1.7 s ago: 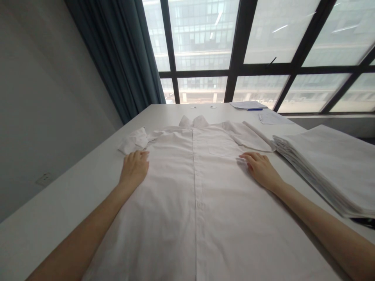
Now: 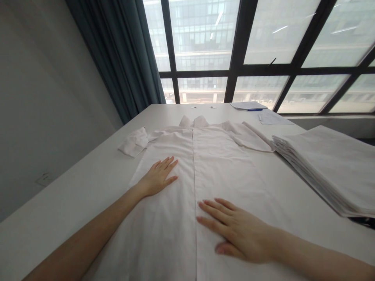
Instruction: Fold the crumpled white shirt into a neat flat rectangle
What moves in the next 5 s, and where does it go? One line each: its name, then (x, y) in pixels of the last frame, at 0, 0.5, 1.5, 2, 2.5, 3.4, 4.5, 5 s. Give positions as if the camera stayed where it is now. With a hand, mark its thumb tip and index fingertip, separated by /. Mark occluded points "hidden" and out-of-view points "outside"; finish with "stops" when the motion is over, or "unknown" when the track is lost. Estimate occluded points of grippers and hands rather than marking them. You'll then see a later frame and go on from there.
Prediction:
left hand: (176, 176)/(178, 161) (180, 174)/(179, 162) (145, 232)/(150, 203) (148, 255)/(157, 221) unknown
right hand: (218, 258)/(197, 220) (215, 199)/(203, 191) (231, 191)/(223, 176) (251, 227)/(235, 203) (257, 240)/(237, 222) (200, 145)/(199, 139) (207, 138)/(207, 134) (207, 141)/(206, 137)

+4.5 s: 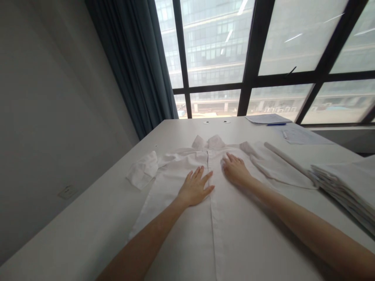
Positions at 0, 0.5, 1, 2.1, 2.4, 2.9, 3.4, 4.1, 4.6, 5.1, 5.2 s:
white button-up shirt: (210, 205) (210, 205) (208, 199) (208, 201) (209, 202) (211, 216) stops
left hand: (213, 187)/(211, 172) (192, 162)/(187, 155) (173, 152)/(174, 150) (161, 156)/(163, 152) (200, 157)/(199, 152) (201, 156)/(199, 152) (203, 179)/(201, 170) (196, 182)/(194, 171) (181, 178)/(175, 168) (204, 187)/(201, 174) (211, 190)/(207, 176)
right hand: (224, 165)/(223, 159) (224, 171)/(222, 163) (224, 170)/(222, 162) (224, 170)/(222, 162) (224, 170)/(222, 162) (224, 170)/(221, 162) (225, 175)/(226, 168) (250, 183)/(245, 174) (256, 182)/(252, 173) (247, 189)/(244, 175) (247, 188)/(244, 175)

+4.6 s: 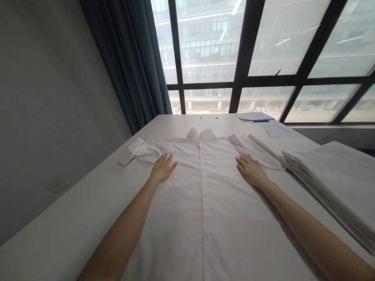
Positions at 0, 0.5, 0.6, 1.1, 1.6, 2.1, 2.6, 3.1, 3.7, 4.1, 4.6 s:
white button-up shirt: (202, 200) (202, 200) (202, 200) (202, 200) (202, 200) (202, 200) (202, 200) (202, 200) (202, 200) (203, 188) (203, 187)
left hand: (176, 164)/(171, 156) (196, 170)/(193, 161) (202, 171)/(198, 162) (202, 172)/(199, 161) (174, 177)/(171, 165) (183, 185)/(181, 173) (203, 206)/(209, 190) (203, 206)/(209, 190) (200, 204)/(207, 187) (204, 182)/(204, 170) (202, 160)/(200, 151)
right hand: (238, 165)/(236, 159) (231, 170)/(229, 160) (231, 170)/(229, 160) (212, 177)/(208, 167) (243, 176)/(237, 166) (231, 186)/(226, 174) (225, 193)/(219, 178) (209, 166)/(206, 159) (211, 148)/(212, 144) (211, 140)/(213, 136) (206, 135)/(208, 132)

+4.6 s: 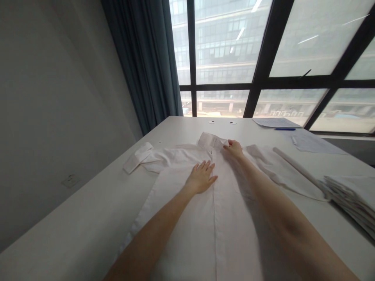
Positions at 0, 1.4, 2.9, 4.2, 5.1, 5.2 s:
white button-up shirt: (213, 204) (212, 213) (212, 209) stops
left hand: (217, 177)/(214, 165) (204, 160)/(202, 153) (211, 158)/(206, 149) (205, 153)/(202, 146) (205, 160)/(202, 153) (204, 159)/(203, 154)
right hand: (222, 144)/(223, 141) (228, 165)/(227, 159) (229, 158)/(232, 152) unknown

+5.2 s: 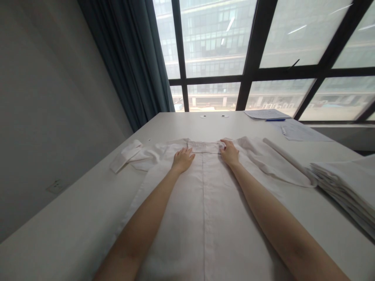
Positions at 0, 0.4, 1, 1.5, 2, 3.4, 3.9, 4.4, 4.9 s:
white button-up shirt: (204, 203) (205, 203) (204, 201) (204, 201) (204, 201) (205, 216) (204, 218) (204, 231) (204, 224)
left hand: (193, 154)/(192, 149) (189, 152)/(192, 151) (200, 152)/(198, 144) (200, 149)/(193, 142) (201, 150)/(202, 142) (180, 171)/(180, 161) (193, 184)/(195, 173) (192, 181)/(196, 170) (198, 187)/(202, 176)
right hand: (219, 146)/(221, 142) (219, 146)/(221, 142) (210, 153)/(211, 147) (213, 153)/(213, 147) (212, 153)/(214, 146) (273, 156)/(267, 151) (300, 157)/(296, 154) (236, 180)/(240, 186) (236, 182)/(228, 165)

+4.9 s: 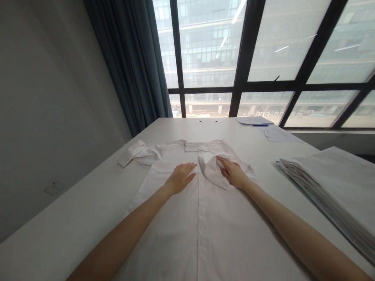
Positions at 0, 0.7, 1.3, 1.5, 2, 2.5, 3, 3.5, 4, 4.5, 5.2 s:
white button-up shirt: (198, 203) (197, 207) (198, 215) (198, 216) (199, 212) (198, 217) stops
left hand: (194, 173)/(197, 166) (202, 161)/(201, 163) (179, 166)/(177, 167) (179, 165)/(168, 157) (158, 205)/(149, 177) (148, 212)/(152, 210) (158, 219)/(155, 220) (161, 222)/(154, 228) (161, 231)/(165, 223) outside/(177, 262) (172, 264)/(170, 274)
right hand: (223, 169)/(217, 157) (225, 169)/(217, 162) (219, 170)/(220, 165) (226, 170)/(221, 168) (225, 192)/(220, 190) (225, 195)/(220, 196) (232, 183)/(229, 186) (241, 177)/(237, 173) (235, 184)/(232, 184) (224, 211)/(217, 206) (220, 210)/(216, 211)

